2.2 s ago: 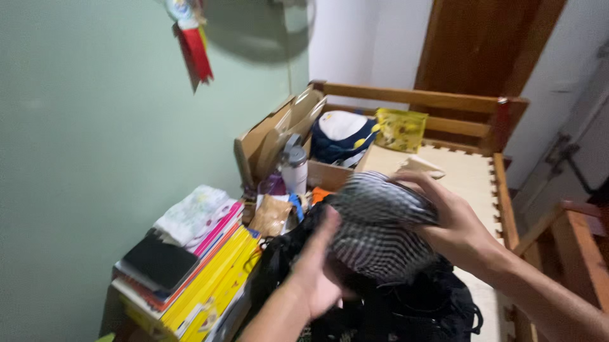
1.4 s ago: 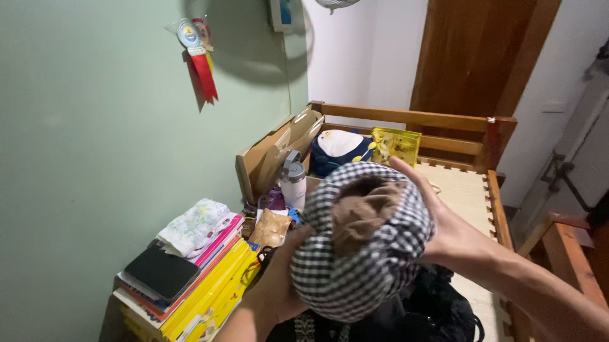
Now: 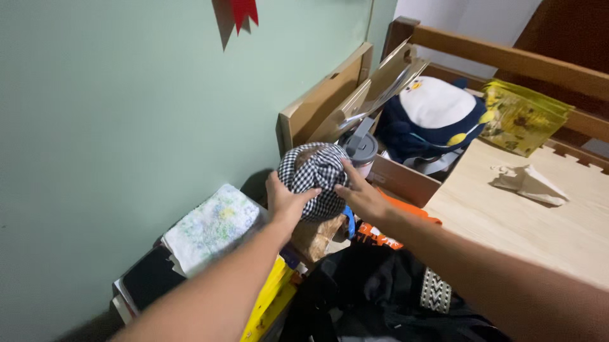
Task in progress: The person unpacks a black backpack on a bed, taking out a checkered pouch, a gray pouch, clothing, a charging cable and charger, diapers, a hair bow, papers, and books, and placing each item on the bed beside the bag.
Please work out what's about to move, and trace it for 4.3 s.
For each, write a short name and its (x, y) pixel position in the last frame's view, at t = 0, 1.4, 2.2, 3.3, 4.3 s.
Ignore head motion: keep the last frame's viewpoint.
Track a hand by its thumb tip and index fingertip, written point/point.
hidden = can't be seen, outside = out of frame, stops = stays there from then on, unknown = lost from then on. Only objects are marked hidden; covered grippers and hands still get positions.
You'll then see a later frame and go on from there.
black-and-white checkered pouch: (314, 179) (290, 184) stops
black bag with patterned straps: (381, 299) outside (435, 336) outside outside
left hand: (320, 192)/(279, 169) outside outside (492, 303)/outside outside
right hand: (334, 187)/(341, 157) (511, 298)/(492, 252) outside/(377, 318) outside unknown

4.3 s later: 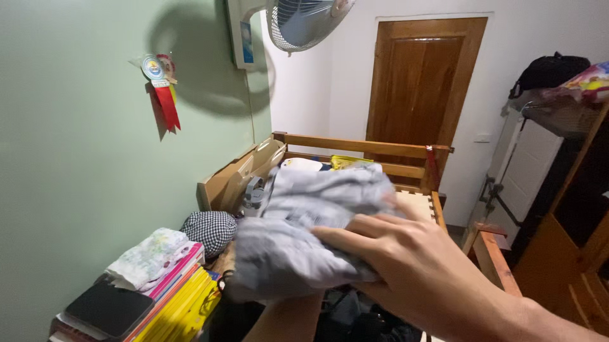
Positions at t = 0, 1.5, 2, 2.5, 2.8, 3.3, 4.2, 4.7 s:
gray camouflage fabric pouch: (309, 228) (338, 220) (346, 209) (346, 176) (339, 194) (329, 216) (294, 219) (290, 247)
black bag with patterned straps: (343, 318) (343, 318) (343, 318) (343, 318) (343, 318) (343, 318) (310, 258) (304, 252)
left hand: (301, 204)/(334, 213) (281, 181)/(319, 200) (304, 195)/(306, 199) (263, 149)/(301, 147) (264, 185)/(276, 155) (297, 203)/(296, 209) (312, 299)/(310, 300) (317, 293)/(316, 288)
right hand: (351, 279)/(312, 235) (375, 190)/(368, 211) (379, 196)/(379, 201) (382, 222)/(370, 197) (376, 222)/(368, 189) (350, 207)/(350, 206) (307, 197)/(305, 189) (289, 207)/(289, 197)

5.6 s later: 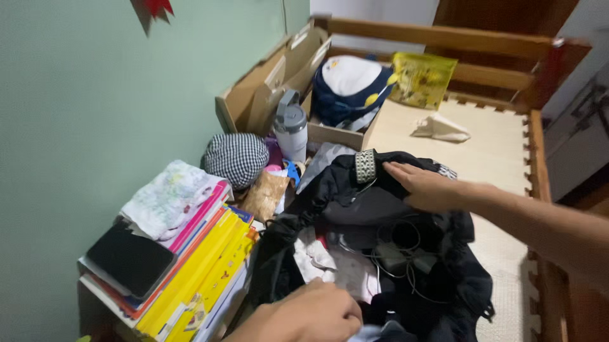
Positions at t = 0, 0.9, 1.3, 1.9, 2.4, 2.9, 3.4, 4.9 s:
red-and-white striped shirt: (314, 256) (298, 240) (338, 240) (457, 186) (446, 94) (524, 68) (506, 98) (436, 75)
black bag with patterned straps: (376, 249) (397, 269) outside stops
left hand: (343, 327)/(352, 322) (314, 274)/(300, 257) (333, 238)/(334, 249) (355, 59)/(419, 32) unknown
right hand: (410, 202)/(386, 164) (383, 247)/(366, 230) (377, 230)/(369, 235) (447, 236)/(382, 241) (595, 164)/(485, 153) unknown

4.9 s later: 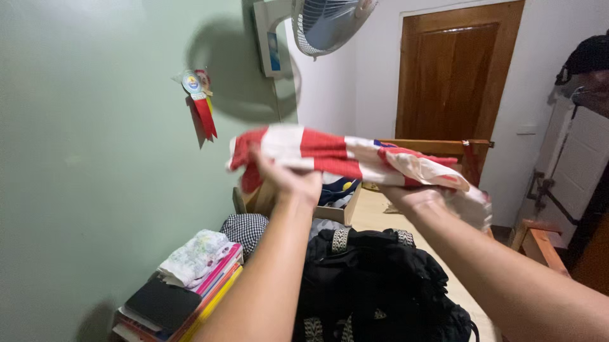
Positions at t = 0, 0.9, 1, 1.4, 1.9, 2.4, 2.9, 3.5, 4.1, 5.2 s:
red-and-white striped shirt: (357, 161) (401, 154) (388, 158) (376, 211) (375, 203) (349, 196) (352, 187) (392, 181) (402, 167) (400, 232)
left hand: (255, 148)/(280, 125) (354, 178)/(376, 187) (358, 179)/(384, 183) (359, 185)/(370, 179) (338, 164)/(364, 175) (307, 209)/(345, 184) (281, 207)/(324, 184) (338, 153)/(368, 172) (372, 162)/(379, 166) (364, 240)/(373, 218)
right hand: (412, 154)/(403, 145) (388, 133)/(388, 138) (378, 135)/(382, 140) (367, 139)/(353, 134) (385, 158)/(382, 163) (372, 202)/(362, 195) (375, 175)/(363, 184) (406, 165)/(409, 170) (453, 124)/(410, 144) (448, 203)/(416, 208)

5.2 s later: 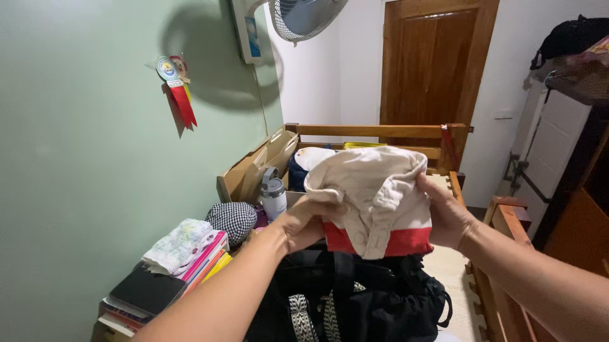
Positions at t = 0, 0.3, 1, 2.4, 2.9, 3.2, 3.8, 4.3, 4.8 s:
red-and-white striped shirt: (373, 201) (365, 215) (310, 186) (295, 213) stops
white charger with cable: hidden hidden hidden hidden (364, 284) (364, 284) (358, 290) (347, 266) (345, 165)
black bag with patterned straps: (347, 299) (347, 299) (347, 299) (347, 299) (346, 282) (345, 284) (346, 283) (334, 274) (336, 281)
left hand: (340, 212)/(349, 191) (340, 221)/(347, 214) (295, 199)/(297, 191) (295, 222)/(289, 212) (344, 298)/(338, 304) outside outside (327, 329)/(328, 333) (359, 174)/(350, 160)
right hand: (419, 173)/(391, 180) (401, 178)/(373, 187) (322, 167)/(319, 174) (332, 190)/(331, 196) (357, 230)/(342, 222) (357, 236)/(353, 235) (365, 298)/(357, 276) (346, 268)/(357, 263) (364, 154)/(360, 178)

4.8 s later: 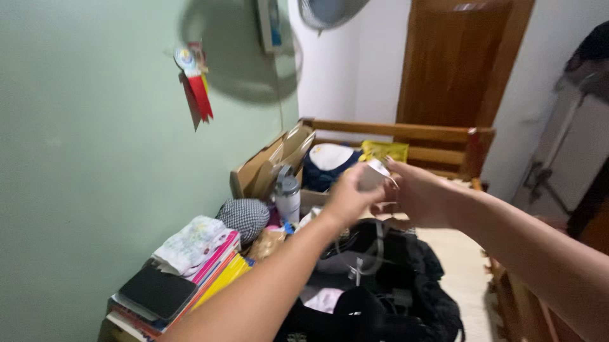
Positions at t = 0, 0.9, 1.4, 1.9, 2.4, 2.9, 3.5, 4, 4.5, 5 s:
white charger with cable: (375, 176) (325, 143) (300, 126) (357, 172) (286, 106) (332, 139) (286, 100) (312, 148) (324, 181) (344, 207)
left hand: (388, 186)/(378, 169) (297, 99)/(320, 97) (309, 106)/(323, 99) (343, 140)/(365, 163) (282, 77)/(304, 73) (320, 99)/(324, 110) (266, 71)/(276, 63) (297, 102)/(321, 96) (310, 116)/(356, 134) (329, 148)/(363, 171)
right hand: (393, 163)/(387, 189) (364, 184)/(385, 207) (402, 149)/(390, 164) (359, 145)/(364, 145) (362, 253)/(369, 282) (365, 192)/(369, 206) (419, 261)/(414, 263) (362, 233)/(363, 183) (393, 194)/(407, 212) (360, 184)/(353, 166)

